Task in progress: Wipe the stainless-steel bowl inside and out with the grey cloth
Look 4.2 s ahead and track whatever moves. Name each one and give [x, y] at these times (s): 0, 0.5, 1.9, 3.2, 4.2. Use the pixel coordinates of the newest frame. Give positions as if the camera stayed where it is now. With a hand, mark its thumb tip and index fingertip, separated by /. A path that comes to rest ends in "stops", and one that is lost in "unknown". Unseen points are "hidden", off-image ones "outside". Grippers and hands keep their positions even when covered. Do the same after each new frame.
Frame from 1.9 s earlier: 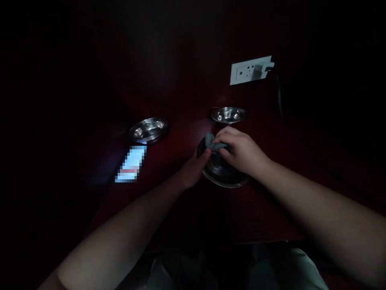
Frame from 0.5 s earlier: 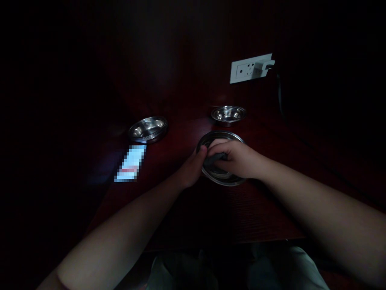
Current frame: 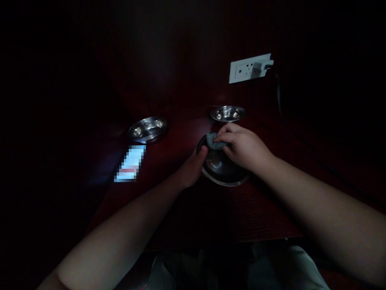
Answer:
grey cloth: [215, 143] [217, 149] [217, 161] [218, 161] [219, 144]
left hand: [207, 144]/[214, 141] [207, 145]/[213, 141] [213, 150]/[214, 143] stops
right hand: [224, 145]/[213, 144] [228, 148]/[217, 151] [227, 165]/[221, 167] [225, 166]/[219, 167] [229, 142]/[219, 140]

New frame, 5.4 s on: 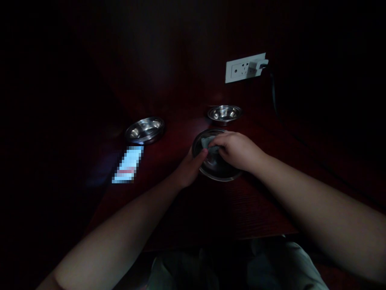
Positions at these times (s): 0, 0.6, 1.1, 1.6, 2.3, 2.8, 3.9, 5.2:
stainless-steel bowl: [218, 155] [218, 156] [217, 156] [219, 158] [210, 149] stops
grey cloth: [210, 146] [215, 165] [212, 156] [217, 132] [212, 148] [211, 160] [208, 162] [208, 160]
left hand: [208, 148]/[207, 139] [209, 148]/[209, 143] [202, 143]/[208, 141] [204, 144]/[207, 139] [194, 140]/[198, 138] [193, 138]/[198, 137] [195, 139]/[200, 138] [196, 141]/[199, 138]
right hand: [220, 148]/[208, 148] [217, 167]/[210, 171] [212, 153]/[202, 156] [225, 133]/[214, 127] [223, 150]/[214, 149] [212, 169]/[206, 165] [208, 170]/[204, 165] [207, 165]/[202, 163]

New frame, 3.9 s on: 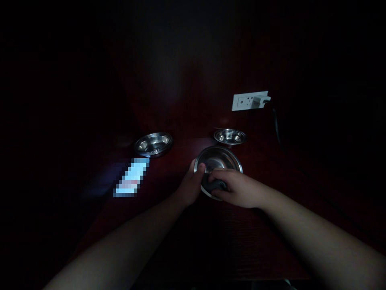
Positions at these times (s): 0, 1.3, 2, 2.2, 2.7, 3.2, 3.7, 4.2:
grey cloth: [214, 184] [214, 182] [213, 177] [213, 177] [212, 169] [216, 178] [216, 185] [214, 182]
left hand: [204, 160]/[207, 159] [205, 162]/[207, 159] [208, 163]/[208, 160] [207, 164]/[208, 160] [208, 164]/[208, 159] [208, 165]/[208, 161] [209, 164]/[208, 162] [211, 165]/[211, 160]
right hand: [214, 193]/[210, 187] [213, 187]/[208, 184] [217, 185]/[202, 168] [215, 186]/[202, 169] [221, 178]/[205, 169] [226, 181]/[212, 182] [221, 189]/[211, 189] [217, 184]/[208, 183]

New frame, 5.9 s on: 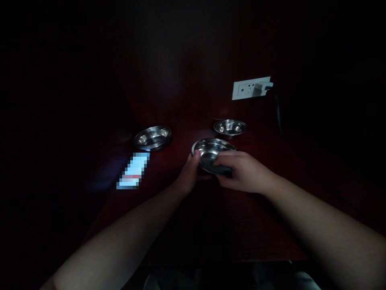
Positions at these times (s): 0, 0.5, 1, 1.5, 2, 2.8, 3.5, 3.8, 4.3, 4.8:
stainless-steel bowl: [214, 156] [216, 154] [216, 155] [214, 161] [213, 159] [211, 163] [202, 147] [201, 147] [203, 156] [207, 144]
grey cloth: [217, 168] [238, 146] [248, 138] [239, 143] [240, 143] [218, 159] [216, 153] [215, 156] [221, 150] [219, 152]
left hand: [196, 148]/[207, 150] [191, 145]/[209, 148] [187, 148]/[197, 152] [187, 146]/[197, 156] [188, 144]/[191, 161] [205, 159]/[194, 161] unknown
right hand: [218, 177]/[214, 173] [227, 147]/[226, 149] [236, 133]/[232, 142] [229, 141]/[228, 148] [231, 142]/[227, 147] [234, 159]/[213, 156] [227, 158]/[212, 154] [226, 162]/[211, 156] [231, 153]/[218, 151] [225, 156]/[213, 155]

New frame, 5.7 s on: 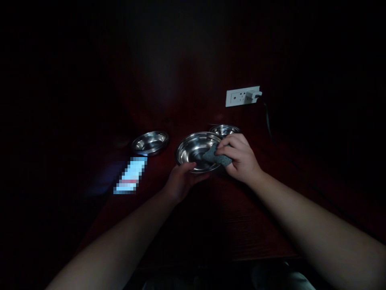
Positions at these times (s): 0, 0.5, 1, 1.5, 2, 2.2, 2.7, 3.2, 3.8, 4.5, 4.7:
stainless-steel bowl: [201, 153] [204, 156] [200, 151] [203, 162] [198, 152] [199, 157] [205, 147] [198, 148] [196, 149] [201, 158] [202, 161]
left hand: [197, 162]/[201, 156] [193, 162]/[203, 159] [201, 163]/[198, 153] [192, 169]/[198, 165] [194, 164]/[195, 155] [189, 167]/[193, 161] [186, 150]/[196, 151] [189, 162]/[188, 148] [195, 158]/[188, 146] [191, 163]/[195, 158] [188, 163]/[195, 166]

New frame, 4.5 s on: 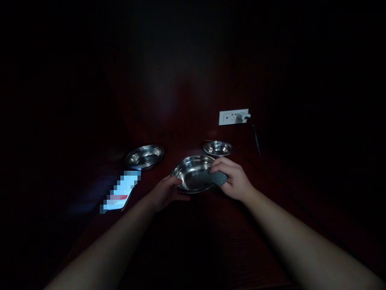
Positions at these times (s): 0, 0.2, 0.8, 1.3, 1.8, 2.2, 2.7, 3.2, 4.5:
stainless-steel bowl: [195, 175] [195, 178] [206, 177] [198, 178] [197, 175] [190, 180] [181, 170] [198, 188] [189, 177]
grey cloth: [213, 178] [213, 177] [224, 166] [212, 162] [211, 162] [187, 171] [198, 165] [205, 164] [198, 160]
left hand: [184, 180]/[189, 175] [182, 179]/[189, 182] [192, 186]/[192, 198] [188, 180]/[192, 191] [189, 179]/[196, 190] [176, 169]/[190, 169] [157, 163]/[175, 156] [177, 169]/[192, 175] [165, 164]/[186, 161]
right hand: [217, 177]/[209, 175] [218, 178]/[210, 175] [219, 167]/[217, 169] [213, 165]/[208, 166] [211, 171]/[205, 163] [199, 195]/[193, 193] [205, 184]/[204, 184] [206, 173]/[204, 160] [207, 175]/[198, 161]

